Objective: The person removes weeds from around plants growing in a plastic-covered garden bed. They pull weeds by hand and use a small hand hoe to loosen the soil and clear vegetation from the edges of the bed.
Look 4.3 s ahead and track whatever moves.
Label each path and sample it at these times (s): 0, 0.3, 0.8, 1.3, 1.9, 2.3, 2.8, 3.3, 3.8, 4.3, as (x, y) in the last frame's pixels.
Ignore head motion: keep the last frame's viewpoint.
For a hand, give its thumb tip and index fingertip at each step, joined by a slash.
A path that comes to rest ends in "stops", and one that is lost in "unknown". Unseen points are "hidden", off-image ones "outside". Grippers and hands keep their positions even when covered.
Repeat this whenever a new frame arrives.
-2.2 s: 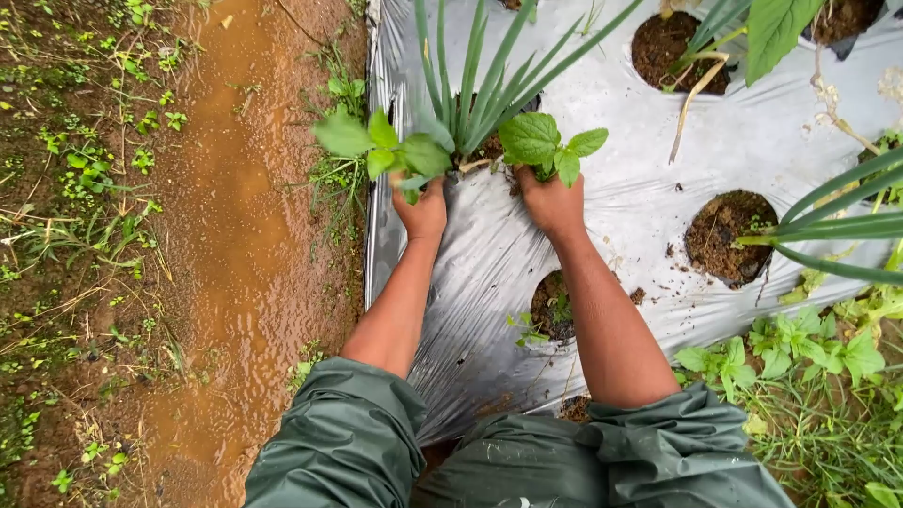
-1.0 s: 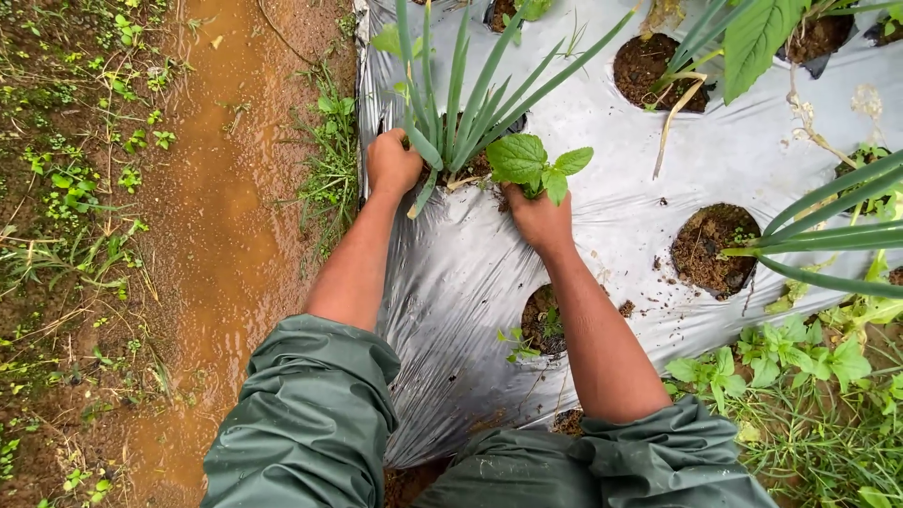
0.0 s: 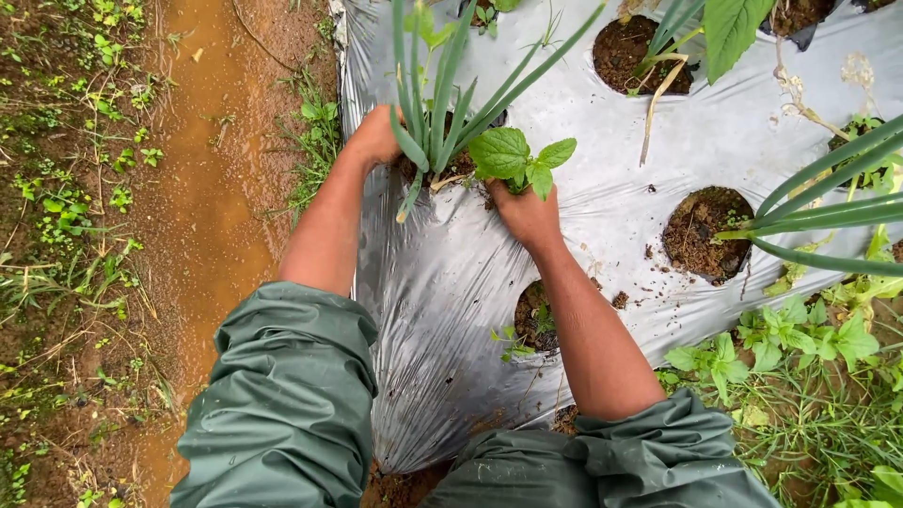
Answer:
broad-leaved weed bunch: (519, 161) (521, 160) (527, 174) (529, 166) (552, 140) (546, 138) (608, 188) (596, 272) (600, 260) (489, 295)
slender leafy weed sprig: (427, 40) (477, 49) (475, 79) (485, 86) (500, 71) (345, 36) (370, 188) (377, 140) (376, 152) (357, 302)
left hand: (409, 136)/(413, 140) (456, 133)/(451, 129) (437, 161)/(440, 154) (446, 156)/(427, 151) (464, 110)/(460, 111) (396, 104)/(393, 107) (441, 204)/(444, 202) (441, 167)/(430, 178) (432, 175)/(435, 183) (409, 309)/(410, 305)
right hand: (486, 181)/(492, 171) (486, 181)/(492, 174) (489, 183)/(493, 182) (487, 180)/(495, 177) (499, 168)/(504, 187) (497, 165)/(501, 185) (541, 188)/(546, 192) (538, 269)/(542, 275) (540, 258)/(546, 260) (475, 302)/(483, 304)

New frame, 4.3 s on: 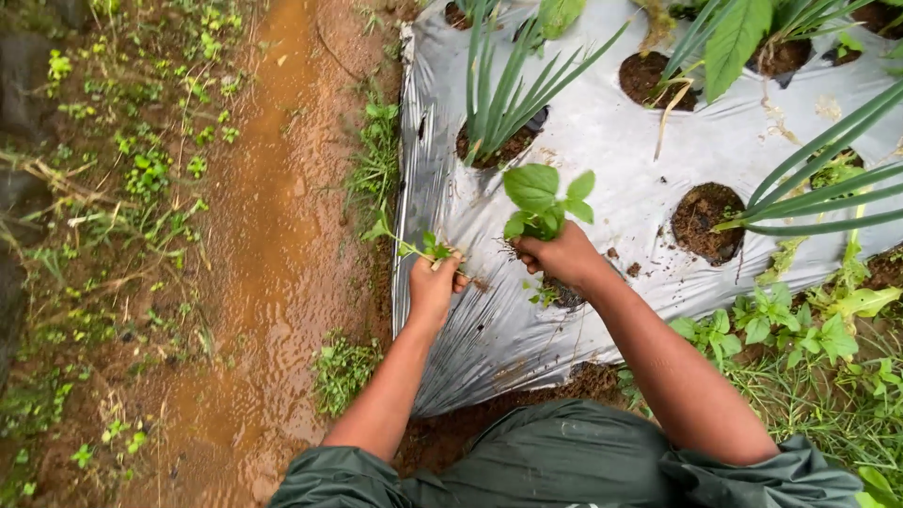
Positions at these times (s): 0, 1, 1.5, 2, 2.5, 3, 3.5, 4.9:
broad-leaved weed bunch: (543, 205) (330, 365) (305, 373) (329, 359) stops
left hand: (456, 255)/(454, 255) (392, 378)/(380, 385) (348, 395)/(333, 403) (444, 258)/(438, 243) (504, 156)/(502, 162) (526, 145)/(525, 147) (527, 142)/(524, 144) (418, 299)/(415, 287)
right hand: (517, 243)/(522, 246) (399, 368)/(405, 370) (424, 357)/(408, 335) (558, 260)/(554, 240) (583, 280)/(580, 263) (575, 288)/(570, 271) (577, 290)/(570, 276) (585, 307)/(580, 289)

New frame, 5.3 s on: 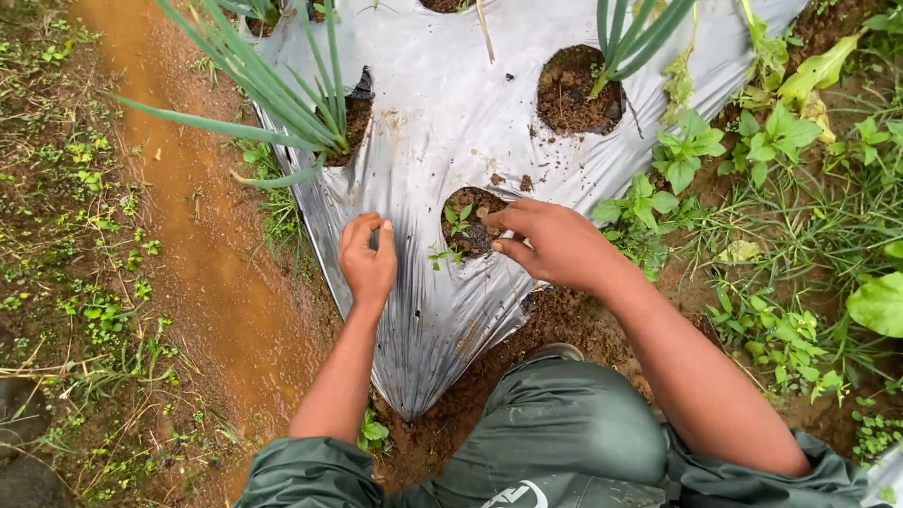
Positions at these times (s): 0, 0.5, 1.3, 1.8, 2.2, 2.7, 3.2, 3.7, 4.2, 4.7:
small-leaved dark green weed clump: (639, 250) (639, 250) (639, 250) (632, 242) (630, 244) (624, 252) (616, 249) (612, 247) (619, 255) (623, 248)
left hand: (386, 223)/(388, 223) (556, 156)/(555, 140) (561, 231)/(575, 207) (582, 260)/(600, 208) (573, 256)/(595, 206) (573, 253)/(597, 207) (577, 256)/(594, 206) (576, 255)/(599, 206) (573, 254)/(598, 205) (596, 261)/(598, 199)
right hand: (495, 243)/(488, 230) (654, 284)/(657, 284) (609, 260)/(605, 262) (576, 254)/(580, 245) (571, 249)/(571, 245) (638, 252)/(634, 251) (581, 276)/(597, 285) (578, 284)/(580, 288) (622, 274)/(620, 275) (573, 277)/(584, 270)

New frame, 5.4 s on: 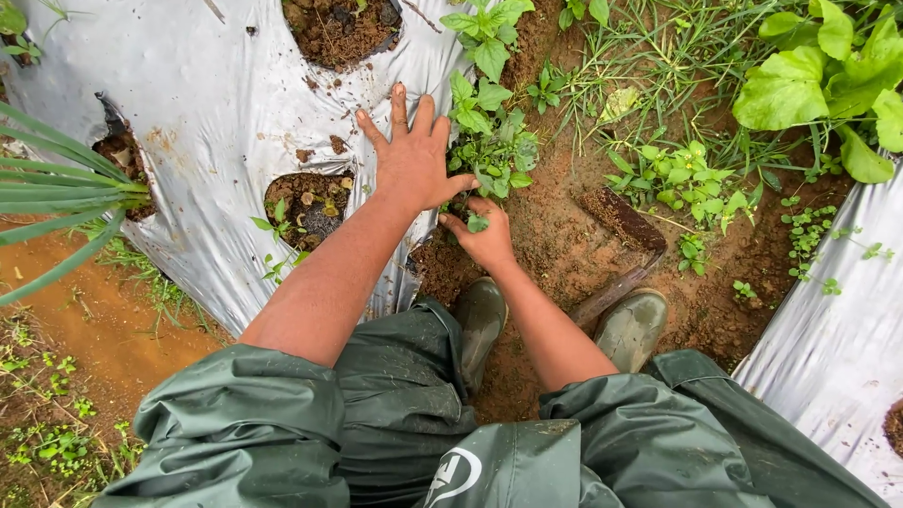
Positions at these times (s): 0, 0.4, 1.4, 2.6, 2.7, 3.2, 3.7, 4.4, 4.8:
left hand: (476, 180)/(442, 125) (471, 183)/(439, 129) (471, 174)/(442, 136) (476, 164)/(439, 132) (477, 164)/(440, 132) (475, 162)/(439, 134) (470, 153)/(437, 133) (431, 169)/(437, 131) (437, 173)/(437, 132)
right hand: (445, 214)/(469, 209) (451, 209)/(456, 217) (502, 188)/(503, 185) (458, 198)/(456, 195) (455, 205)/(455, 206) (506, 195)/(510, 178) (477, 182)/(475, 175) (463, 175)/(465, 160) (460, 206)/(458, 197)

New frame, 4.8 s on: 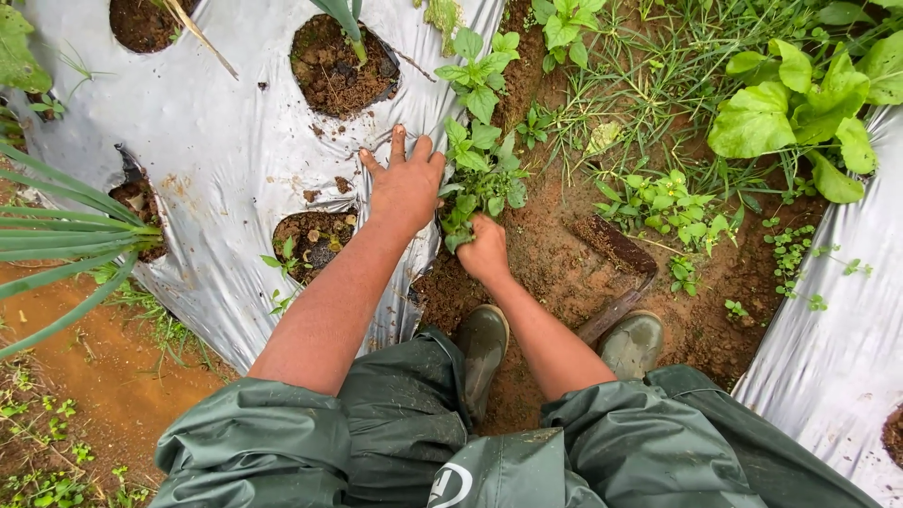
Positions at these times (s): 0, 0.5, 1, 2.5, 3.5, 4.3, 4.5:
small-leaved dark green weed clump: (484, 186) (491, 160) (483, 165) (501, 189) (461, 221) (521, 162) (469, 186)
right hand: (457, 232)/(455, 224) (466, 203)/(466, 193) (470, 213)/(470, 188) (477, 211)/(487, 209) (449, 236)/(453, 211) (491, 190)/(494, 173) (476, 216)/(472, 206)

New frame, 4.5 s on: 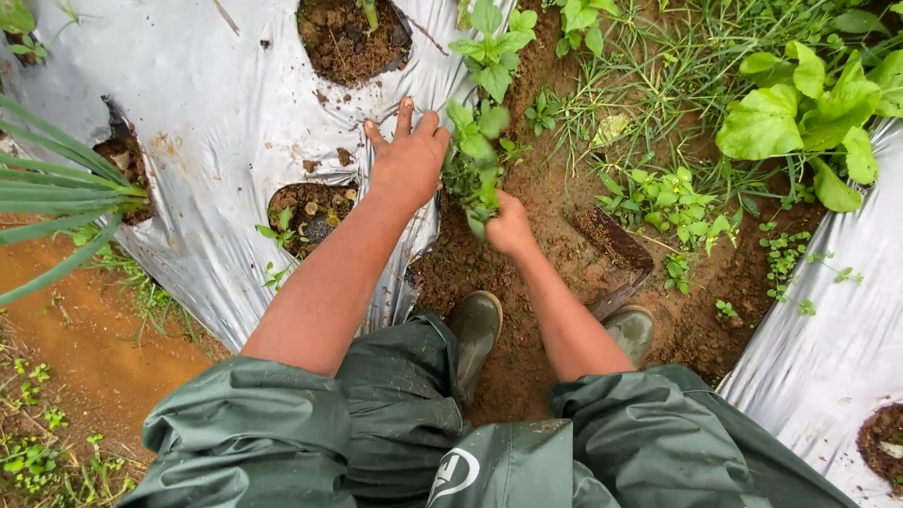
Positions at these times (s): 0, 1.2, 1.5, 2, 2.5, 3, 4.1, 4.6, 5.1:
small-leaved dark green weed clump: (476, 169) (503, 153) (509, 123) (492, 155) (527, 153) (537, 134) (471, 157) (493, 141) (522, 127)
right hand: (481, 201)/(477, 191) (496, 181)/(497, 170) (501, 155)/(499, 144) (473, 190)/(486, 178) (509, 182)/(517, 180) (510, 162)/(516, 167) (447, 187)/(458, 174) (474, 173)/(476, 170) (496, 163)/(503, 157)

